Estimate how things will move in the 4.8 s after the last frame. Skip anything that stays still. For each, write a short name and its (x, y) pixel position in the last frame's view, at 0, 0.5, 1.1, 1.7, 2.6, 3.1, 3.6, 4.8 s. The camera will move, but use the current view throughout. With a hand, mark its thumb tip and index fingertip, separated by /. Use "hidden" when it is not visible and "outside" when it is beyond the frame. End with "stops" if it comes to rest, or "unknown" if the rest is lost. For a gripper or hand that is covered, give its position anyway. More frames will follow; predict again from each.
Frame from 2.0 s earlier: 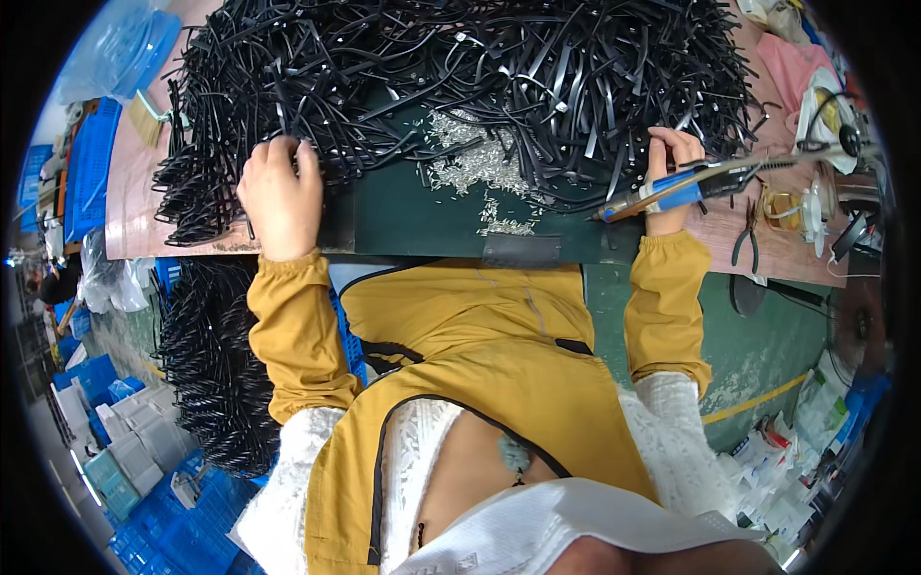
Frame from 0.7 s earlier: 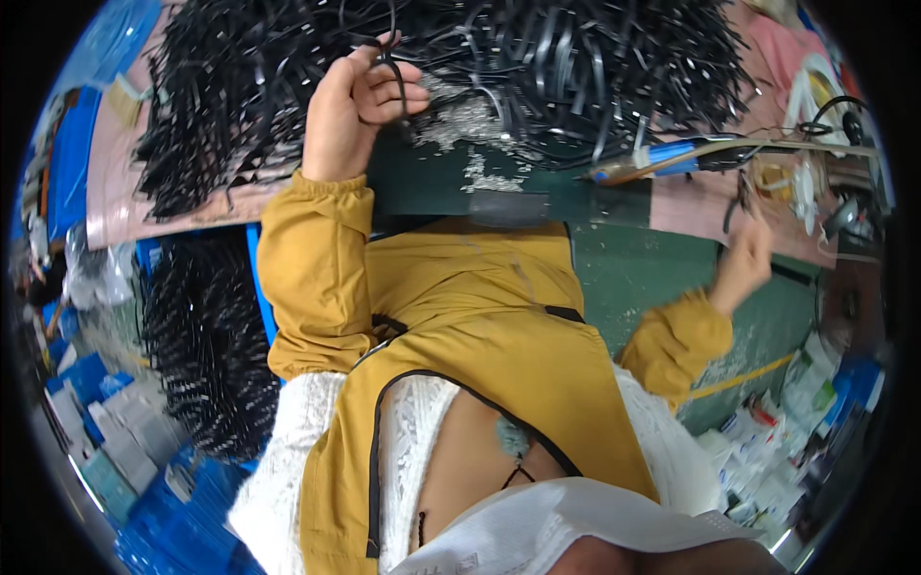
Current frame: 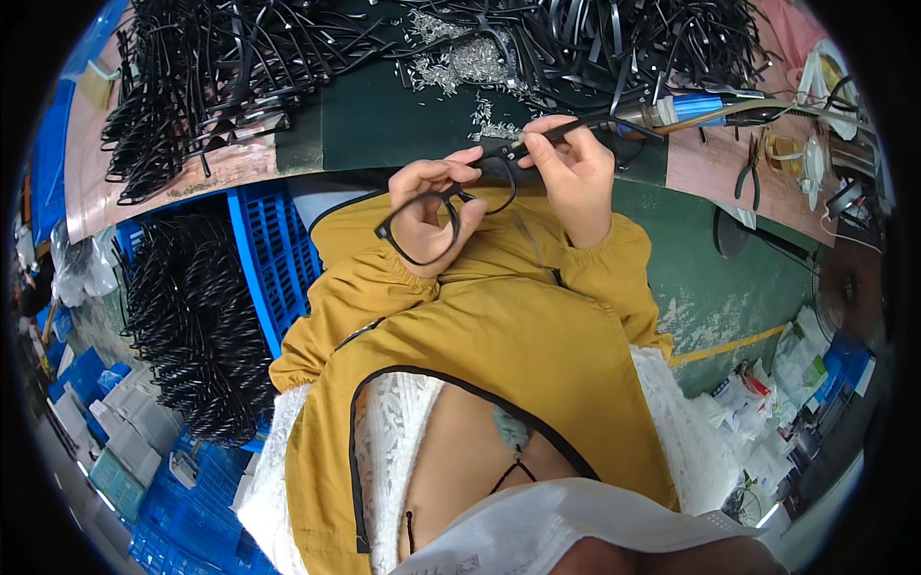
blue electric screwdriver: (695, 109) (695, 109) (695, 109) (695, 109) (695, 109) (695, 109) (695, 109) (633, 133)
black eyeglass frame: (455, 194) (476, 214) (383, 162) (396, 170) (490, 231) (493, 229) (484, 203) (504, 238)
black eyeglass temple arm: (583, 124) (580, 129) (502, 193) (515, 211) (476, 269) (550, 266) (465, 311) (407, 241)
black eyeglass temple arm: hidden hidden hidden hidden (580, 130) (540, 123) (496, 114) (461, 120)
left hand: (480, 204)/(445, 167) (508, 217)/(481, 193) (388, 135)/(397, 116) (396, 137)/(412, 128) (501, 198)/(536, 213) (506, 189)/(539, 199) (495, 147)/(518, 134) (521, 188)/(545, 189)
right hand: (535, 137)/(534, 131) (532, 130)/(528, 126) (446, 77)/(423, 62) outside (535, 148)/(541, 138) (515, 133)/(523, 130) (743, 147)/(737, 122) (666, 137)/(617, 104)

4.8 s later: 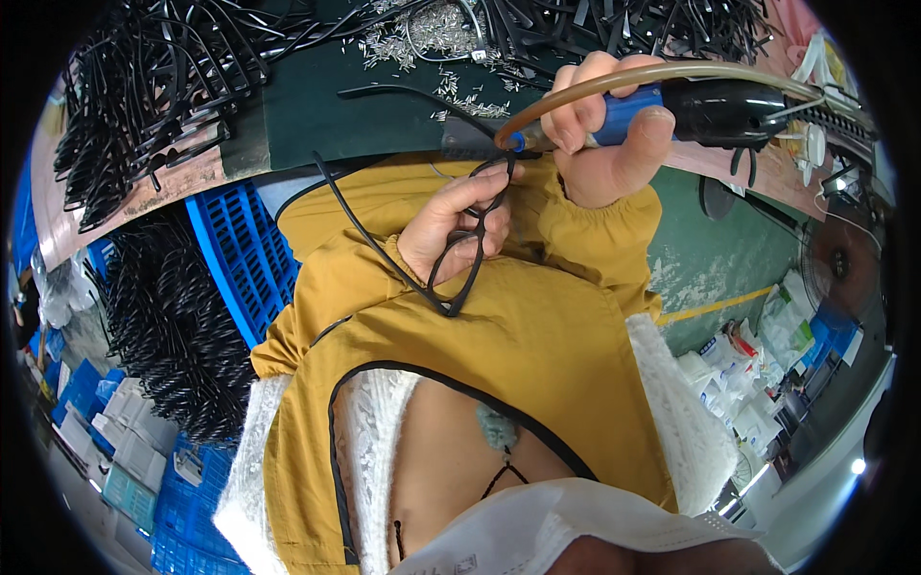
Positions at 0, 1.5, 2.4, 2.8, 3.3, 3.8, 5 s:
blue electric screwdriver: (630, 115) (641, 64) (610, 71) (589, 53) (569, 47) (618, 63) (683, 73)
black eyeglass frame: (479, 227) (435, 141) (456, 221) (451, 222) (439, 212) (442, 212) (163, 332)
black eyeglass temple arm: (371, 239) (494, 213) (514, 336) (508, 335) (496, 328) (505, 321) hidden
black eyeglass temple arm: (424, 96) (550, 181) (552, 210) (552, 209) (543, 214) (552, 209) hidden
left hand: (496, 171)/(523, 169) (464, 143)/(444, 92) (470, 202)/(486, 186) (465, 195)/(482, 186) (468, 189)/(474, 178) (473, 190)/(483, 177) (147, 306)/(133, 308)
right hand: (675, 127)/(612, 79) (703, 51)/(647, 27) (659, 28)/outside outside outside (679, 14)/outside (734, 69)/(702, 43)

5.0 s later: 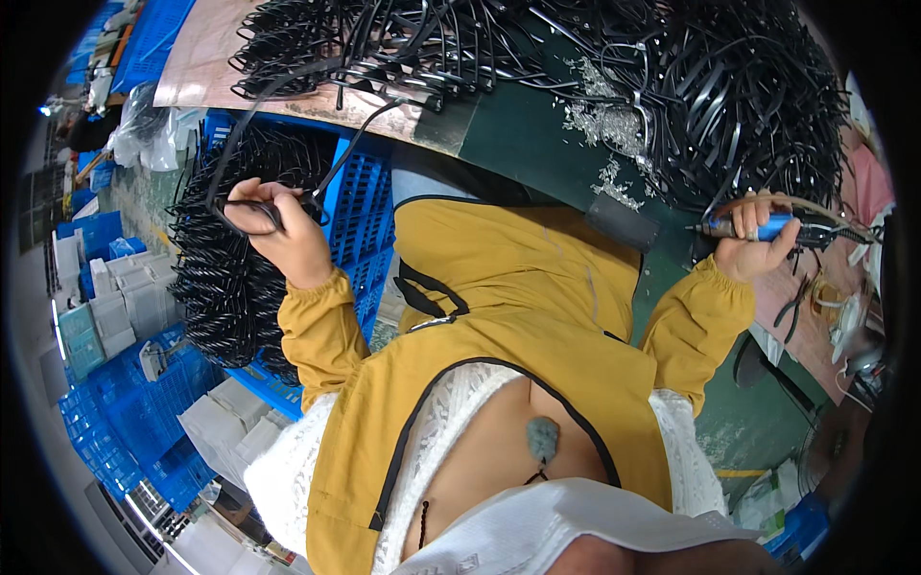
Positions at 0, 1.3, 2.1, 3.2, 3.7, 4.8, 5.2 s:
black eyeglass frame: hidden hidden hidden hidden (536, 5) (554, 217) (564, 247)
black eyeglass temple arm: hidden hidden hidden hidden (759, 231) (671, 210) (667, 212)
left hand: (277, 185)/(264, 177) outside (354, 93)/(348, 99) (658, 65)/(628, 26) outside (573, 240)/(561, 195) (590, 268)/(579, 221)
right hand: (801, 230)/(785, 205) (785, 212)/(772, 191) (783, 204)/(769, 182) (772, 204)/(765, 184) (760, 239)/(771, 230) (642, 207)/(638, 200) (642, 196)/(638, 189)

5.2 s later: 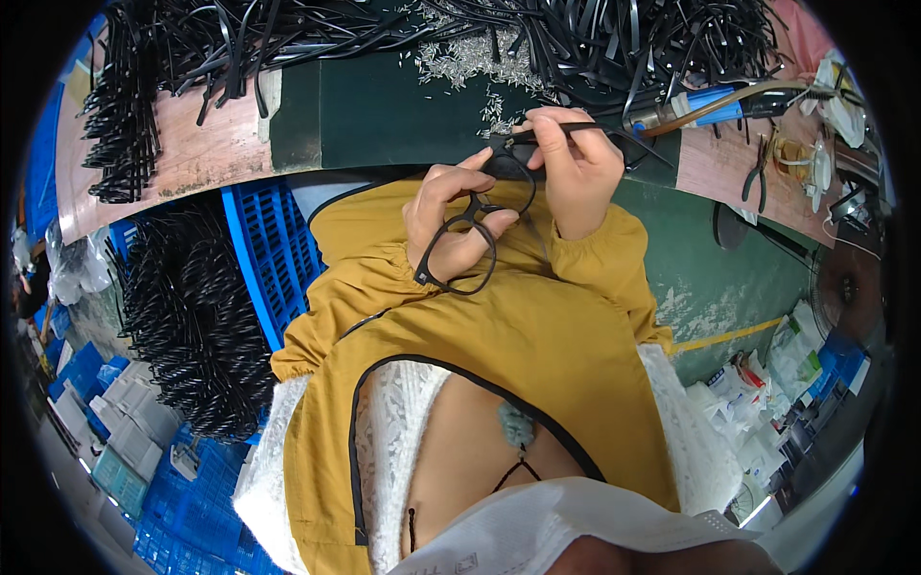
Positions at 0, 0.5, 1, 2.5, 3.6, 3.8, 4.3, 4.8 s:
blue electric screwdriver: (712, 105) (712, 105) (712, 105) (712, 105) (712, 105) (712, 105) (712, 105) (666, 82)
black eyeglass frame: (475, 210) (477, 213) (375, 148) (368, 36) (513, 230) (513, 229) (517, 184) (498, 228)
black eyeglass temple arm: (578, 126) (592, 126) (522, 154) (275, 29) (518, 223) (538, 230) (518, 194) (431, 228)
black eyeglass temple arm: hidden hidden hidden (694, 164) (588, 130) (560, 119) (540, 71) (414, 101)
left hand: (514, 219)/(479, 176) (518, 218)/(484, 180) (374, 140)/(363, 132) (336, 16)/(373, 33) (524, 192)/(543, 185) (527, 194)/(545, 185) (543, 152)/(540, 119) (497, 189)/(523, 187)
right hand: (542, 120)/(535, 114) (546, 116)/(542, 114) (513, 161)/(487, 99) (639, 117)/(626, 108) (548, 142)/(549, 131) (545, 140)/(544, 133) (756, 142)/(759, 127) (720, 59)/(689, 30)

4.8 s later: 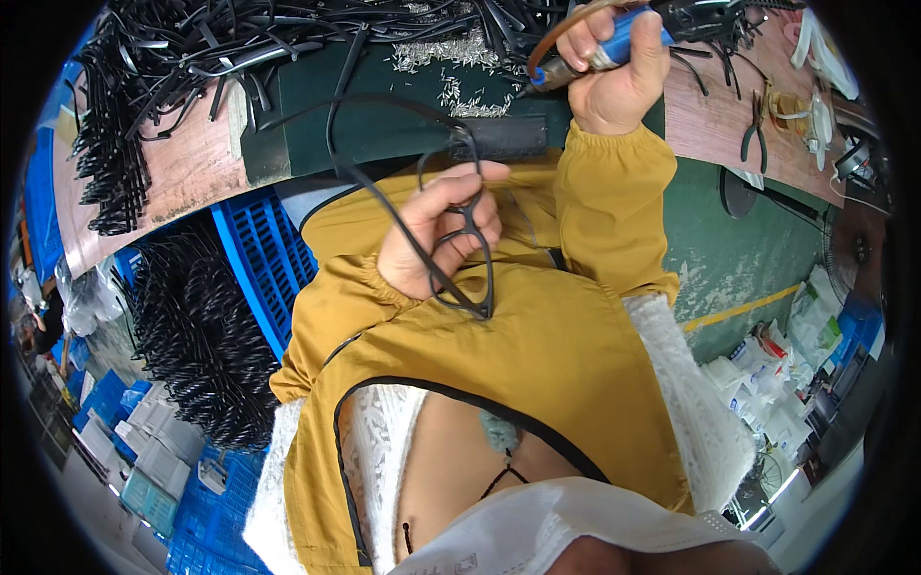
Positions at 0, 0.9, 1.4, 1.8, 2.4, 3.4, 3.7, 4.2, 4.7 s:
blue electric screwdriver: (626, 36) (630, 87) (655, 55) (639, 49) (600, 29) (594, 33) (650, 44) (689, 48) (689, 48)
black eyeglass frame: (469, 216) (490, 223) (426, 140) (465, 220) (463, 220) (459, 222) (205, 181) (206, 153) (206, 153)
black eyeglass temple arm: (400, 223) (433, 224) (480, 276) (524, 325) (526, 327) (525, 329) hidden hidden hidden
black eyeglass temple arm: (367, 99) (419, 104) (492, 153) (555, 203) (555, 205) (549, 199) hidden hidden hidden
left hand: (462, 175)/(492, 170) (497, 173)/(523, 174) (449, 157)/(442, 105) (474, 199)/(495, 181) (474, 199)/(489, 185) (477, 198)/(489, 186) (230, 151)/(235, 136) outside outside
right hand: (681, 2)/outside (605, 74)/(598, 53) (640, 31)/(625, 35) (601, 6)/outside outside outside/(551, 3) (666, 40)/(654, 30) (646, 95)/(649, 71) (744, 126)/(746, 119)

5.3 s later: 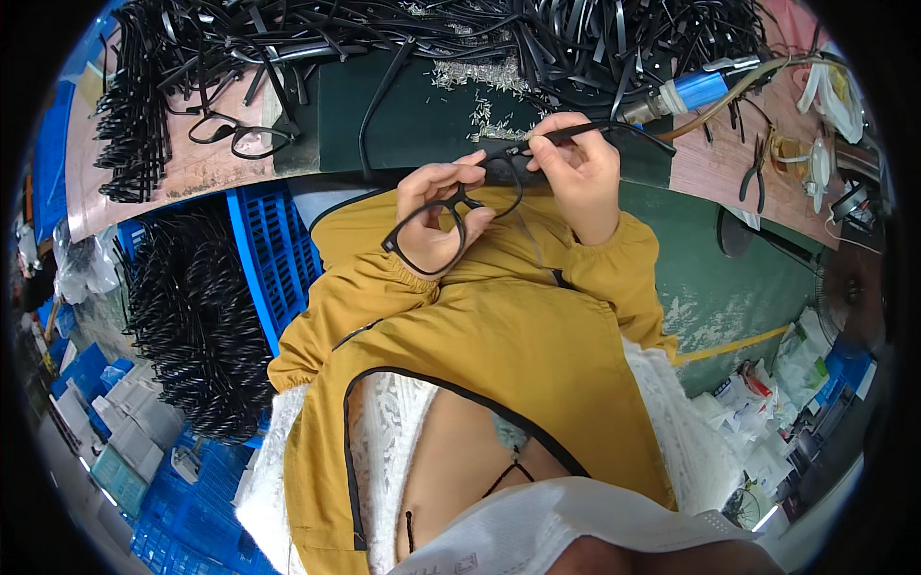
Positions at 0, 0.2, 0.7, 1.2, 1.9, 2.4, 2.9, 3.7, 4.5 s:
blue electric screwdriver: (699, 91) (699, 91) (699, 91) (699, 91) (699, 91) (667, 82) (647, 119) (650, 93) (627, 97)
black eyeglass frame: (458, 200) (470, 209) (381, 182) (495, 229) (477, 222) (449, 195) (505, 241) (490, 241) (470, 226)
black eyeglass temple arm: (590, 128) (576, 128) (500, 265) (505, 254) (489, 229) (452, 189) (483, 239) (477, 243) (515, 330)
black eyeglass temple arm: (376, 103) (376, 103) (373, 103) (566, 131) (497, 152) (395, 97) (442, 126) (433, 111) (576, 220)
left hand: (491, 218)/(450, 166) (504, 225)/(474, 180) (372, 164)/(398, 134) (499, 192)/(534, 193) (487, 180)/(521, 168) (448, 150)/(482, 137) (518, 191)/(530, 195) (489, 178)/(526, 196) (493, 207)/(509, 185)
right hand: (535, 138)/(536, 130) (528, 142)/(530, 135) (402, 57)/(378, 43) (525, 147)/(528, 136) (558, 147)/(557, 131) (708, 64)/(671, 44) (677, 115)/(642, 77) (681, 69)/(641, 51) (652, 61)/(615, 39)

